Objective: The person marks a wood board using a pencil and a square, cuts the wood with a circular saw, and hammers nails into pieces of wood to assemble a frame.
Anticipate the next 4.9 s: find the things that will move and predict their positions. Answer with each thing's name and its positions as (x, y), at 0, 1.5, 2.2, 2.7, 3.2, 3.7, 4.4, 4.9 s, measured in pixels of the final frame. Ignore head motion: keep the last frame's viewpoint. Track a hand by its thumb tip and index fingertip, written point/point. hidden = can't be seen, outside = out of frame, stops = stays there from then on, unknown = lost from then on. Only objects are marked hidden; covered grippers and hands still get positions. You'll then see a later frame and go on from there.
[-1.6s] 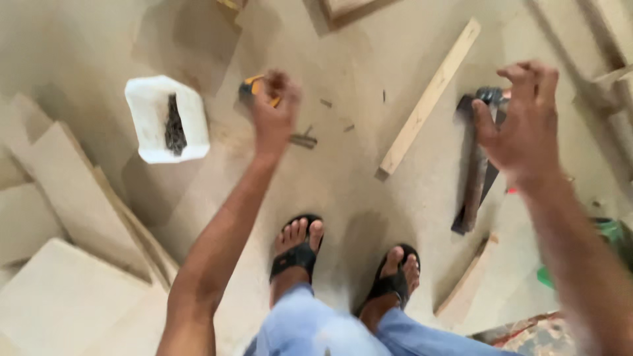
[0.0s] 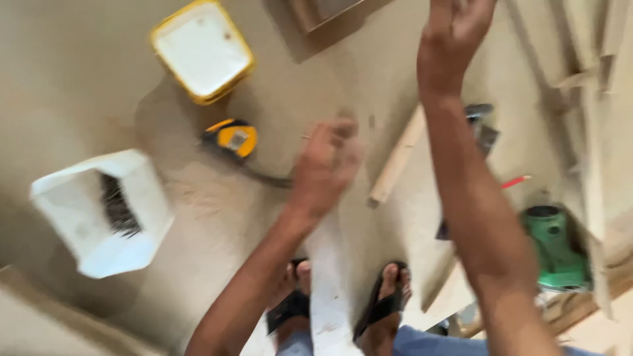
narrow wood strip: (416, 127) (210, 198) (277, 204) (289, 201) (280, 178) (248, 161) (201, 166) (196, 174)
left hand: (355, 150)/(342, 132) (195, 218)/(231, 198) (263, 222)/(252, 167) (276, 222)/(266, 168) (265, 200)/(255, 146) (227, 178)/(221, 126) (181, 180)/(173, 140) (179, 188)/(170, 150)
right hand: (459, 20)/outside (255, 98)/(253, 32) (279, 115)/(259, 61) (275, 112)/(263, 58) (277, 156)/(261, 105) (265, 218)/(242, 158) (242, 151)/(219, 107) (235, 100)/(226, 39)

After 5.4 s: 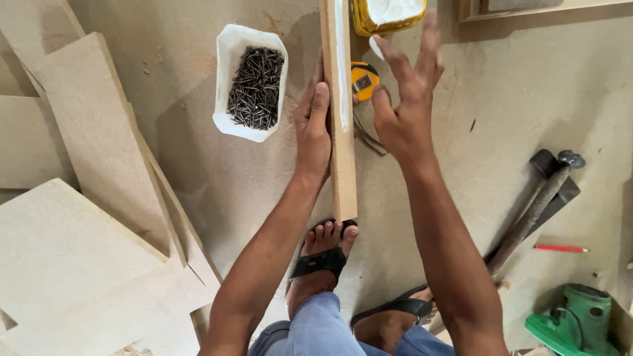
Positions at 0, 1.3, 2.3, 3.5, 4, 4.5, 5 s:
narrow wood strip: (339, 87) (335, 45) outside outside outside outside outside
left hand: (321, 85)/(324, 53) (309, 12)/outside outside outside outside outside outside
right hand: (383, 91)/(377, 44) (376, 199)/(372, 153) outside outside (630, 149)/outside outside outside

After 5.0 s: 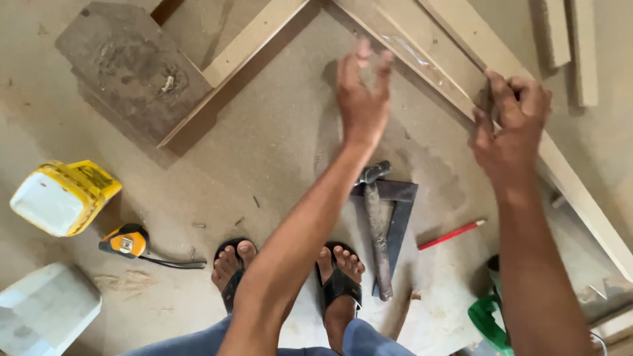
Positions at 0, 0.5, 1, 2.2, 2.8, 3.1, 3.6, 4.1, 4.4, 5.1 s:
narrow wood strip: (410, 44) (400, 36) (401, 45) (409, 54) (417, 63) (422, 66) (418, 61) (412, 57) (404, 50) (404, 51)
ball-peen hammer: (377, 225) (377, 225) (377, 225) (377, 225) (377, 225) (377, 225) (385, 207) (446, 110) (439, 99) (459, 79)
left hand: (390, 60)/(364, 46) (373, 23)/(325, 3) (376, 23)/(331, 3) (372, 27)/(332, 14) (387, 55)/(387, 23) (384, 50)/(379, 16) (384, 46)/(380, 10) (384, 47)/(381, 8) stops
right hand: (481, 113)/(485, 79) (449, 97)/(451, 66) (442, 96)/(444, 64) (439, 92)/(444, 58) (434, 87)/(445, 62) (411, 147)/(445, 126) (381, 221)/(394, 207) (425, 146)/(439, 136) (424, 138)/(442, 126) (442, 134)/(462, 125)

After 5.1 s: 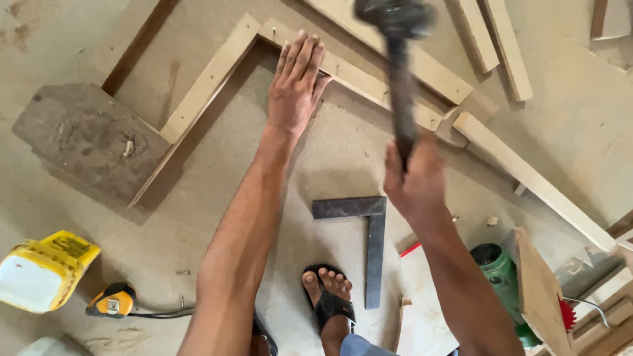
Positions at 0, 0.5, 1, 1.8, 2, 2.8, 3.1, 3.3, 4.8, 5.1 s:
ball-peen hammer: (402, 99) (495, 123) (392, 112) (386, 92) (483, 137) (397, 93) (396, 112) (384, 111) (325, 114) (329, 111)
left hand: (331, 76)/(320, 42) (330, 75)/(322, 42) (327, 73)/(319, 36) (331, 72)/(312, 33) (328, 75)/(308, 34) (319, 60)/(316, 18) unknown
right hand: (393, 153)/(410, 141) (401, 156)/(416, 145) (392, 143)/(397, 139) (386, 136)/(397, 135) (404, 147)/(407, 154) (386, 139)/(401, 135) (386, 147)/(400, 141) (378, 147)/(389, 145) (334, 135)/(343, 117) (338, 135)/(347, 115)

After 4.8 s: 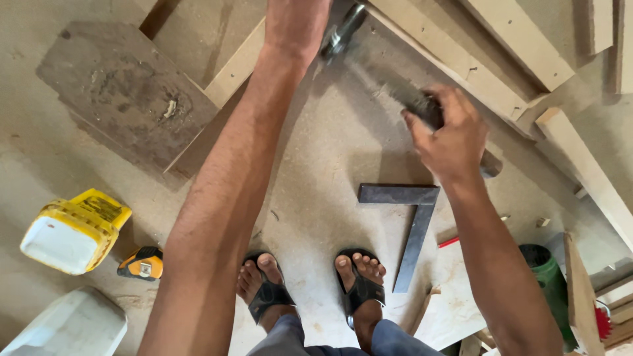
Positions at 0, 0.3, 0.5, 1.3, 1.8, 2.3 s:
narrow wood strip: hidden hidden hidden (412, 30) (412, 26) (428, 44)
ball-peen hammer: (401, 91) (404, 87) (398, 100) (460, 27) (442, 41) (406, 39)
right hand: (405, 117)/(421, 96) (408, 116)/(424, 95) (405, 123)/(422, 101) (427, 98)/(446, 92) (416, 88)/(431, 80) (409, 85)/(423, 80)

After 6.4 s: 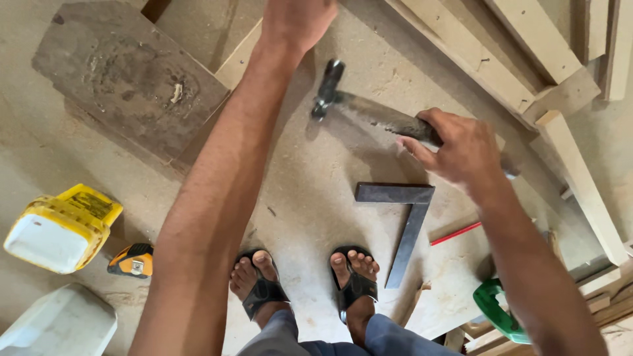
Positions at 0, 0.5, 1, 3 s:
ball-peen hammer: (396, 121) (413, 109) (481, 50) (474, 95)
right hand: (402, 146)/(420, 126) (418, 132)/(439, 105) (453, 87)/(459, 92) (463, 133)/(488, 126)

